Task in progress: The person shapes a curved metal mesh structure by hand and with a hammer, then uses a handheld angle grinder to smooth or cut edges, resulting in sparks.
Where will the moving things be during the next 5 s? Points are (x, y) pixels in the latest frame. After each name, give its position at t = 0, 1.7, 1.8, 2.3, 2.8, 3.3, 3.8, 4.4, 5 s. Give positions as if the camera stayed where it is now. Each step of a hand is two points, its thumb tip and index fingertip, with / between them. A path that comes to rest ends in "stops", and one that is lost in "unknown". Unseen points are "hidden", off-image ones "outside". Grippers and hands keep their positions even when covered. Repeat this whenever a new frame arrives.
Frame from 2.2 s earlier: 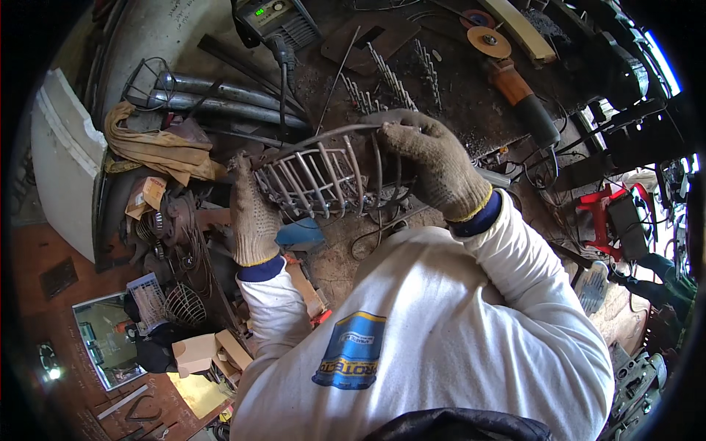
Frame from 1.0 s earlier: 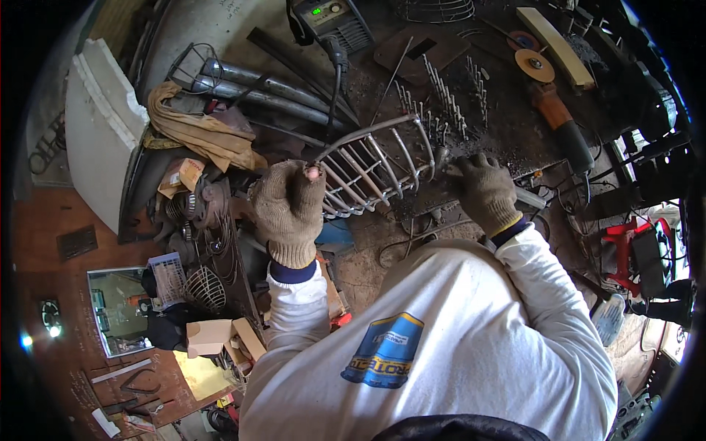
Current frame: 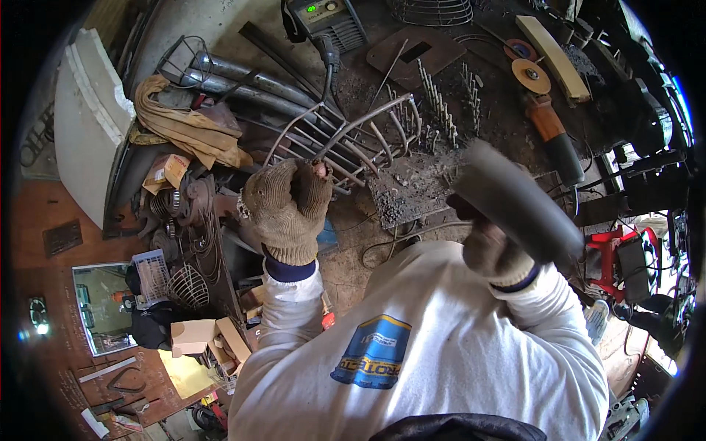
curved metal wire cage: (344, 143) (379, 175) (389, 176) (394, 169) (404, 166) (385, 159) (388, 155) (387, 167) (378, 158)
steel hammer: (513, 207) (467, 121) (485, 127) (433, 193) (469, 241) (441, 188) (479, 252) (419, 176) (447, 166)
left hand: (326, 163)/(298, 165) (364, 180)/(339, 171) (370, 171)/(345, 169) (367, 144)/(346, 145) (377, 143)/(360, 144) (350, 133)/(333, 138) (366, 133)/(346, 143) (370, 139)/(346, 149) (352, 126)/(322, 140)
right hand: (449, 210)/(435, 170) (441, 141)/(443, 124) (470, 132)/(465, 123) (438, 212)/(445, 166) (440, 226)/(453, 178) (435, 216)/(441, 169) (447, 225)/(453, 175) (434, 205)/(437, 163) (448, 193)/(454, 170)

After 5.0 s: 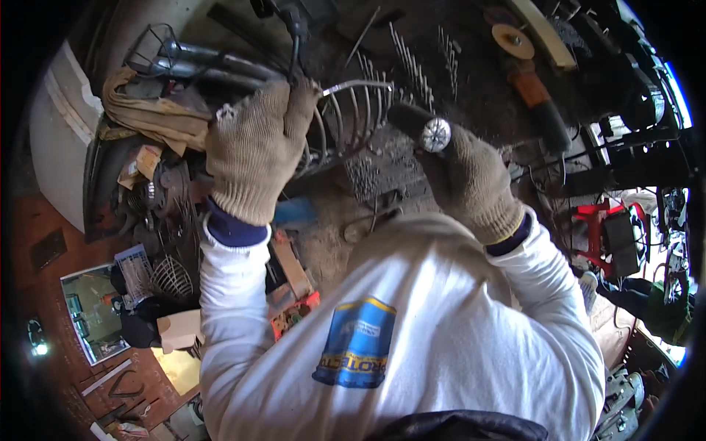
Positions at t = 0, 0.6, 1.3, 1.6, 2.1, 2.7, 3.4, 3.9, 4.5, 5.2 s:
curved metal wire cage: (344, 123) (349, 145) (363, 139) (371, 137) (346, 138) (359, 137) (350, 135) (351, 132) (324, 119) (318, 107)
steel hammer: (422, 130) (469, 108) (405, 151) (473, 181) (457, 113) (461, 99) (454, 90) (462, 87) (468, 92) (470, 112)
left hand: (313, 91)/(283, 109) (289, 89)/(287, 88) (334, 115)/(329, 103) (322, 123)/(341, 97) (312, 85)/(290, 107) (301, 87)/(305, 82) (249, 132)/(262, 109) (251, 103)/(270, 122) (231, 122)/(245, 104) (252, 134)/(276, 104)
right hand: (425, 158)/(431, 134) (447, 123)/(444, 106) (418, 178)/(419, 134) (432, 172)/(431, 129) (434, 143)/(442, 115) (439, 124)/(437, 104) (439, 103)/(432, 96) (446, 97)/(441, 92) (463, 94)/(441, 87) (461, 118)/(451, 114)

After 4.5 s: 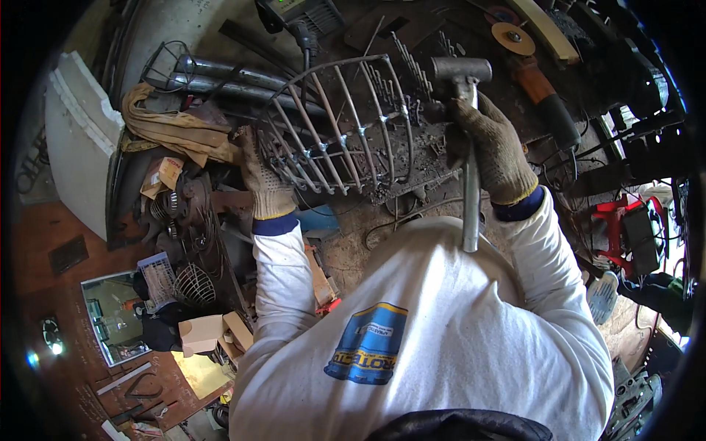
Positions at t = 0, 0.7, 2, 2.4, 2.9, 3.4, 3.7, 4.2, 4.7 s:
curved metal wire cage: (336, 130) (329, 119) (331, 113) (331, 111) (315, 112) (342, 122) (334, 110) (331, 108) (347, 110)
steel hammer: (467, 94) (473, 114) (477, 129) (475, 129) (485, 130) (488, 122) (486, 131) (484, 135) (488, 140)
left hand: (248, 136)/(260, 119) (268, 146)/(289, 118) (286, 150)/(300, 139) (280, 149)/(296, 134) (245, 153)/(260, 132) (255, 157)/(261, 137) (264, 145)/(287, 122) (265, 149)/(285, 128) (258, 162)/(251, 142)
right hand: (461, 97)/(442, 92) (463, 120)/(455, 117) (467, 134)/(460, 131) (465, 133)/(460, 133) (473, 135)/(467, 133) (477, 131)/(469, 122) (476, 138)/(470, 134) (473, 140)/(469, 140) (479, 140)/(473, 140)

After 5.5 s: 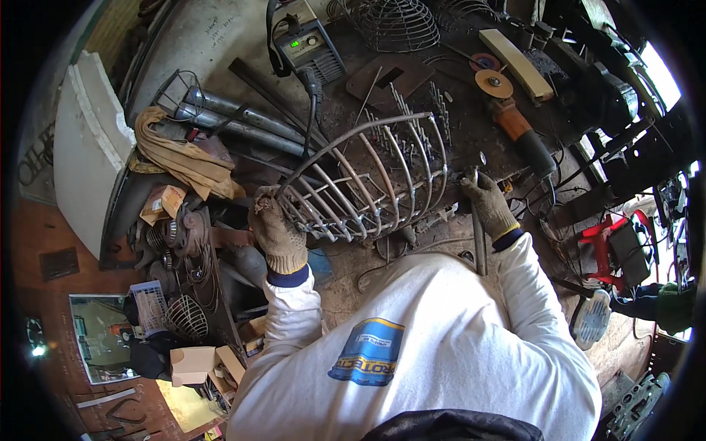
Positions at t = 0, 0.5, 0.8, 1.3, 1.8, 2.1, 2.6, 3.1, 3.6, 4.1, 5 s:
curved metal wire cage: (364, 182) (362, 184) (362, 186) (355, 180) (360, 180) (360, 182) (362, 179) (358, 182) (360, 171) (366, 166) (357, 166)
steel hammer: (472, 176) (470, 176) (470, 175) (470, 176) (471, 176) (472, 176) (473, 176) (469, 178) (544, 216) (431, 172) (424, 178)
left hand: (287, 204)/(275, 192) (283, 201)/(284, 191) (270, 202)/(284, 191) (270, 195)/(266, 183) (273, 190)/(284, 188) (288, 186)/(295, 190) (300, 184)/(301, 188) (315, 196)/(302, 202) (325, 183)/(308, 198) (329, 175)/(312, 190) (330, 184)/(304, 191)
right hand: (462, 179)/(460, 181) (461, 179)/(459, 181) (461, 180)/(459, 181) (461, 180)/(458, 181) (461, 181)/(459, 180) (462, 182)/(459, 180) (463, 179)/(459, 178) (460, 197)/(452, 177) (462, 224)/(450, 198) (428, 193)/(412, 167) (409, 206)/(402, 171)

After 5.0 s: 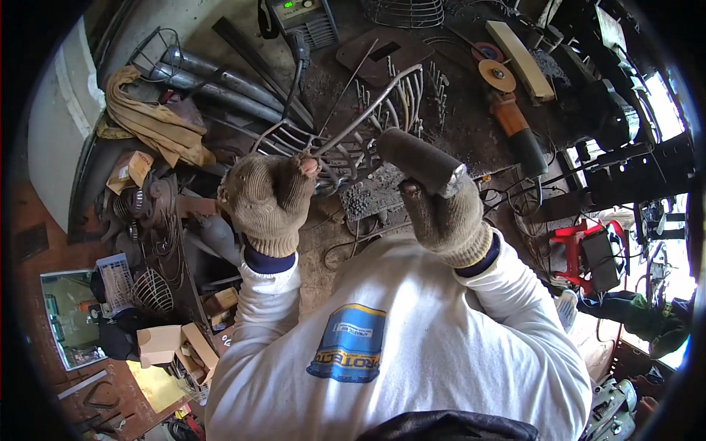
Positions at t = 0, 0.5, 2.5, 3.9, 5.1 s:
curved metal wire cage: (347, 141) (345, 142) (327, 153) (315, 162) (320, 164)
steel hammer: (421, 163) (412, 161) (402, 133) (425, 193) (367, 177)
left hand: (315, 159)/(284, 166) (316, 161)/(284, 169) (336, 194)/(308, 176) (263, 182)/(250, 161) (276, 170)/(266, 152)
right hand: (400, 192)/(398, 153) (418, 178)/(396, 146) (399, 183)/(393, 144) (420, 212)/(419, 205) (376, 197)/(370, 180)

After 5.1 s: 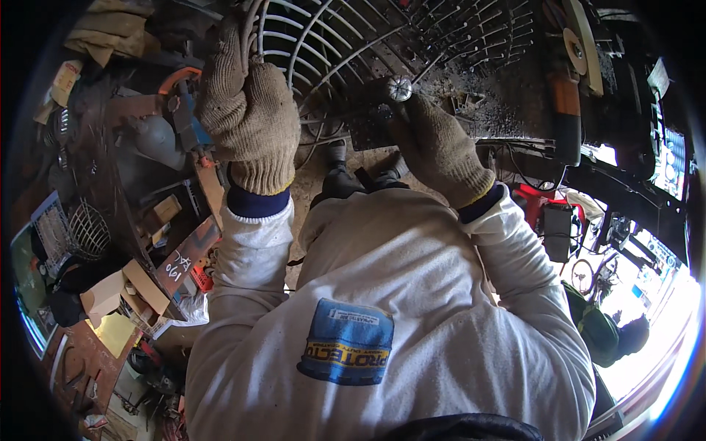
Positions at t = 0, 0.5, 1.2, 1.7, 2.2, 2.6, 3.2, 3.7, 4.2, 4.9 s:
curved metal wire cage: (336, 61) (340, 53) (337, 52) (348, 54) (352, 56) (306, 55) (343, 74) (399, 96) (467, 91) (474, 46)
steel hammer: (388, 93) (403, 86) (399, 101) (401, 100) (413, 105) (457, 108) hidden hidden (482, 126) (494, 157)
left hand: (255, 61)/(243, 29) (279, 54)/(250, 22) (271, 59)/(243, 33) (271, 69)/(252, 38) (282, 61)/(262, 30) (210, 77)/(194, 44) (236, 66)/(272, 53) (273, 47)/(287, 45) (371, 25)/(339, 31) (377, 5)/outside
right hand: (397, 123)/(391, 97) (398, 117)/(401, 98) (399, 130)/(403, 116) (400, 131)/(402, 113) (415, 131)/(403, 103) (457, 127)/(465, 103) (464, 121)/(501, 28) (462, 117)/(491, 81) (474, 118)/(498, 87) (466, 183)/(500, 130)

